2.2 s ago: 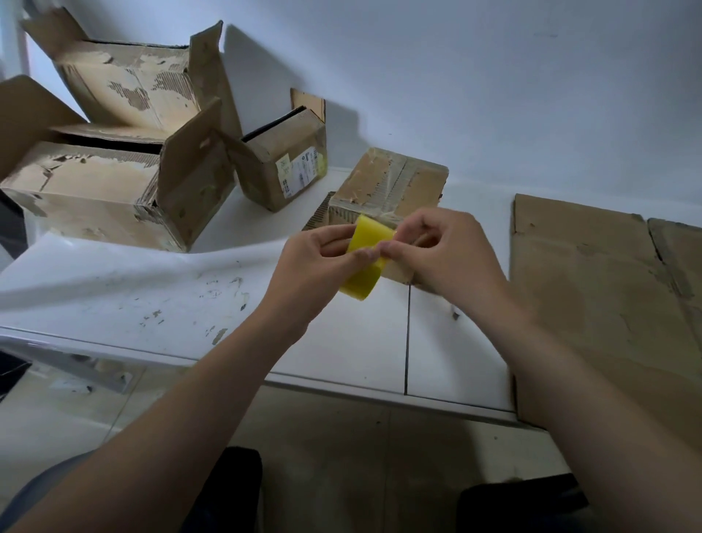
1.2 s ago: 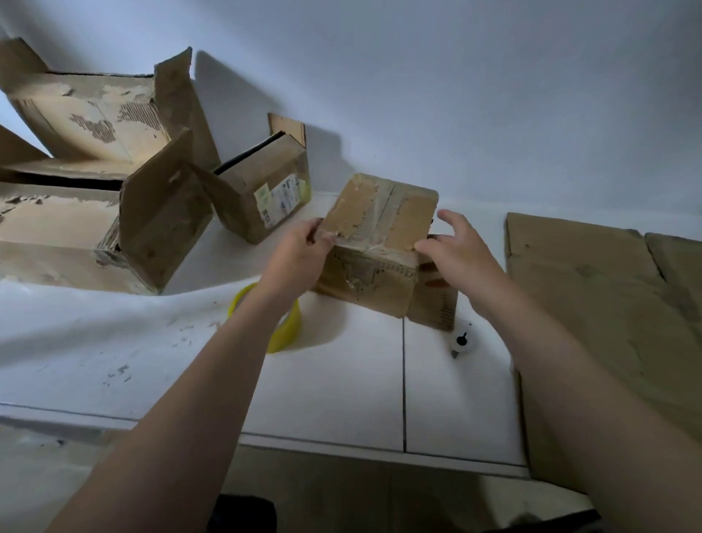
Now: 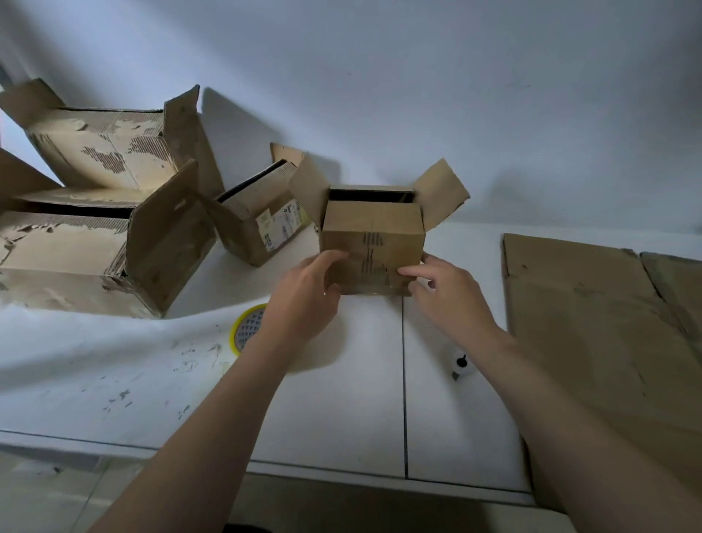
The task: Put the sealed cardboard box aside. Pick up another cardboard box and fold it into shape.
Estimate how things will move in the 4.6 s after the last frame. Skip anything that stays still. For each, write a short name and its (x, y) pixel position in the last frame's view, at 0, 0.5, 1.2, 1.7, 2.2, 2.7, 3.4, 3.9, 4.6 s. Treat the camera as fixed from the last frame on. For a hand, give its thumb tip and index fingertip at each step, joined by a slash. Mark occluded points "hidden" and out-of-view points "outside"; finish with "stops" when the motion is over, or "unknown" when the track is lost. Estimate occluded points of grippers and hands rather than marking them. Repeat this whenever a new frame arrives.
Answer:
small cardboard box: (372, 240) (341, 227) (351, 229) stops
large cardboard box: (612, 363) (612, 363) (612, 363) (620, 353) (615, 344) (617, 286) (592, 272) (593, 271) (560, 271)
left hand: (335, 282)/(343, 252) (317, 286)/(316, 241) (503, 394)/(501, 356) outside outside (691, 279)/(651, 315) (664, 229)/(644, 261) outside outside
right hand: (416, 281)/(397, 271) (357, 277)/(361, 249) (576, 385)/(572, 346) outside outside outside outside outside outside

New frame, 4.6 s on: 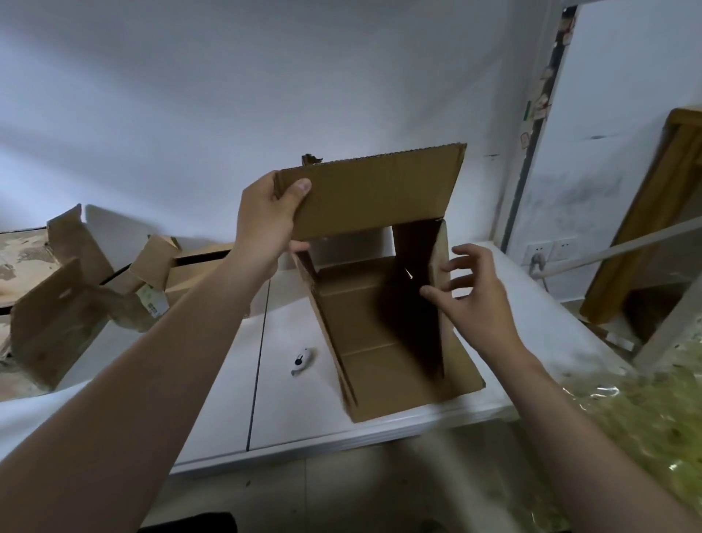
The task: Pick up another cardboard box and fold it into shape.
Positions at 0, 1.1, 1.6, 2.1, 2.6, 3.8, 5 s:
large cardboard box: (382, 286) (379, 287) (369, 289) (378, 285) (380, 286) (380, 282) (366, 265)
left hand: (304, 177)/(304, 181) (328, 171)/(335, 180) (319, 209)/(321, 226) (347, 242)/(353, 226) (342, 251)/(347, 233) (343, 297)/(340, 266) (313, 354)/(304, 337)
right hand: (421, 286)/(454, 250) (354, 301)/(407, 226) (380, 274)/(430, 252) (430, 290)/(420, 310) (369, 299)/(429, 272) (497, 257)/(442, 260) (423, 276)/(422, 279)

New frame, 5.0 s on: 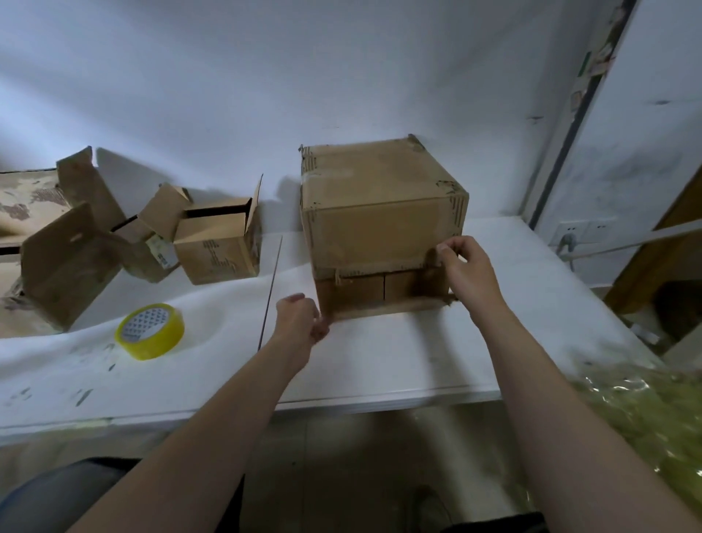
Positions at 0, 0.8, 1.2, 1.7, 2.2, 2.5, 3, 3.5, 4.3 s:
large cardboard box: (382, 229) (379, 225) (394, 206) (451, 225) (423, 184) (425, 223) (415, 275) (409, 278) (400, 282)
left hand: (319, 317)/(311, 300) (328, 262)/(310, 267) (329, 201)/(320, 222) (373, 119)/(351, 160) (353, 121)/(334, 158) (347, 113)/(328, 150) (331, 134)/(308, 176) (349, 195)/(323, 223) (319, 214)/(312, 226)
right hand: (443, 245)/(441, 249) (438, 250)/(453, 249) (477, 191)/(474, 201) (571, 105)/(592, 139) (516, 116)/(529, 133) (525, 113)/(549, 137) (521, 138)/(543, 170) (490, 199)/(503, 208) (375, 234)/(391, 210)

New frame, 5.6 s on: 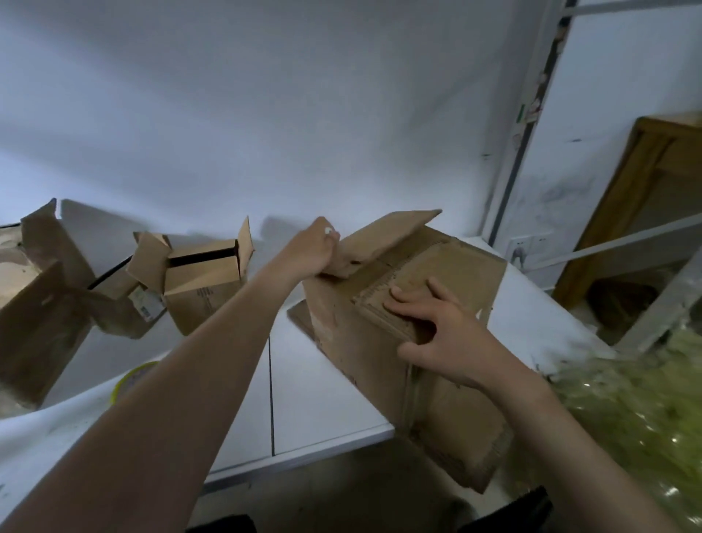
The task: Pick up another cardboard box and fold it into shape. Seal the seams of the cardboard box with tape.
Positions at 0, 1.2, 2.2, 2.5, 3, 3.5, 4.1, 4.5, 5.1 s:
yellow tape roll: (136, 384) (136, 384) (136, 384) (136, 384) (150, 387) (172, 385) (296, 265) (312, 270) (328, 262)
large cardboard box: (406, 324) (437, 341) (332, 350) (322, 351) (316, 338) (317, 338) (330, 341) (330, 341) (329, 329)
small white box cutter: (329, 231) (347, 309) (277, 306) (258, 321) (215, 342) (215, 342) (215, 342) (231, 330) (279, 253)
left hand: (333, 228)/(332, 240) (335, 280)/(350, 308) (303, 306)/(297, 279) (281, 326)/(269, 271) (172, 397)/(162, 384) (158, 377)/(157, 376) (286, 266)/(284, 259) (248, 336)/(256, 319) (291, 255)/(284, 240)
right hand: (396, 347)/(384, 297) (495, 307)/(468, 285) (337, 290)/(322, 278) (284, 316)/(287, 295) (287, 321)/(298, 302) (290, 323)/(300, 306) (270, 309)/(276, 283) (295, 292)/(296, 290) (311, 276)/(314, 283)

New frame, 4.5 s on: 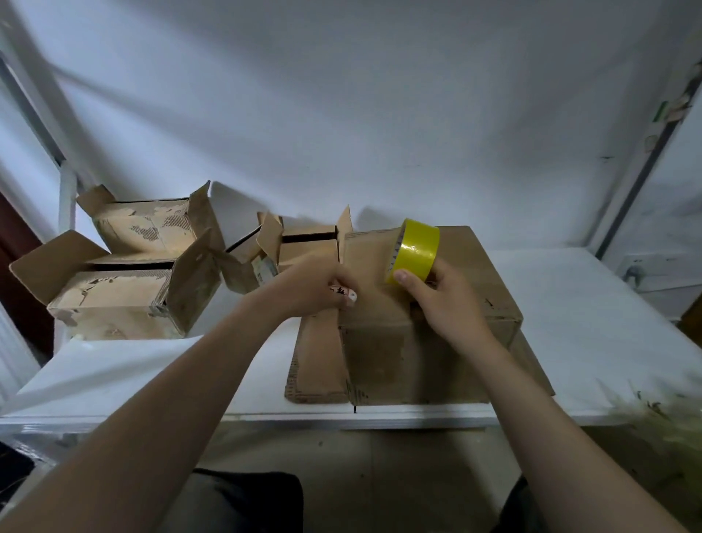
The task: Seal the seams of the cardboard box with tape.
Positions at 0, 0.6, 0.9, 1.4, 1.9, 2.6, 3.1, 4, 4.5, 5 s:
yellow tape roll: (414, 254) (428, 247) (412, 257) (469, 270) (468, 235) (465, 201) (455, 198) (451, 203) (447, 228) (443, 232)
large cardboard box: (426, 315) (422, 312) (428, 319) (430, 343) (440, 314) stops
small white box cutter: (344, 293) (384, 233) (409, 283) stops
left hand: (352, 303)/(358, 290) (392, 241)/(384, 227) (373, 234)/(376, 248) (371, 272)/(368, 279) (408, 292)/(382, 286) (400, 221)/(391, 229) (435, 172)/(439, 161) (414, 191)/(422, 193) (401, 211)/(409, 222) (397, 227)/(397, 239)
right hand: (399, 270)/(398, 269) (414, 258)/(414, 265) (395, 278)/(418, 286) (451, 292)/(472, 300) (464, 247)/(464, 250) (472, 183)/(475, 210) (462, 184)/(461, 200) (455, 181)/(452, 191) (435, 221)/(438, 184) (444, 224)/(440, 193)

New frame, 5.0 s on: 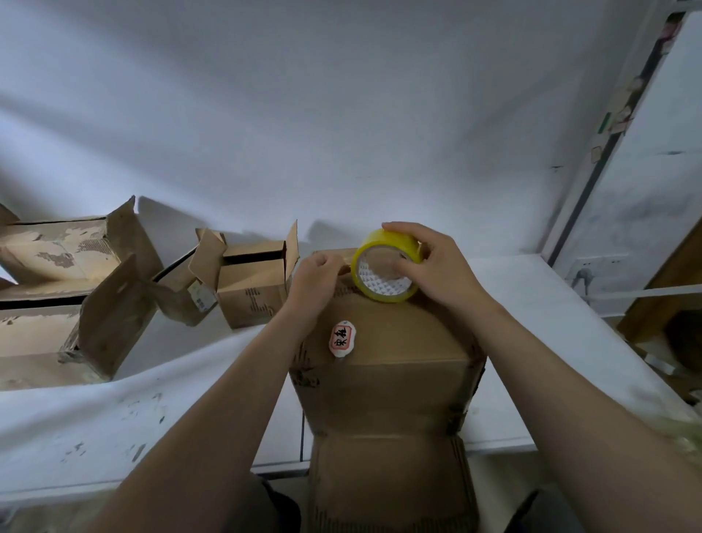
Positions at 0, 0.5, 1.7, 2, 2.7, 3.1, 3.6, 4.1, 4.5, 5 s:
yellow tape roll: (387, 266) (394, 265) (376, 271) (369, 272) (370, 272) (361, 272) (370, 272) (363, 272) (365, 272) (412, 275)
left hand: (338, 259)/(337, 274) (342, 264)/(356, 276) (277, 298)/(273, 305) (281, 306)/(277, 313) (308, 315)/(308, 327) (258, 302)/(253, 314) (309, 317)/(309, 334) (300, 290)/(289, 276) (354, 322)/(324, 278) (355, 322)/(329, 283)
right hand: (387, 259)/(381, 225) (401, 268)/(389, 232) (399, 260)/(364, 227) (388, 263)/(355, 231) (389, 262)/(352, 235) (388, 262)/(349, 232) (391, 267)/(354, 233) (386, 268)/(349, 233) (391, 269)/(361, 231) (432, 272)/(390, 247)

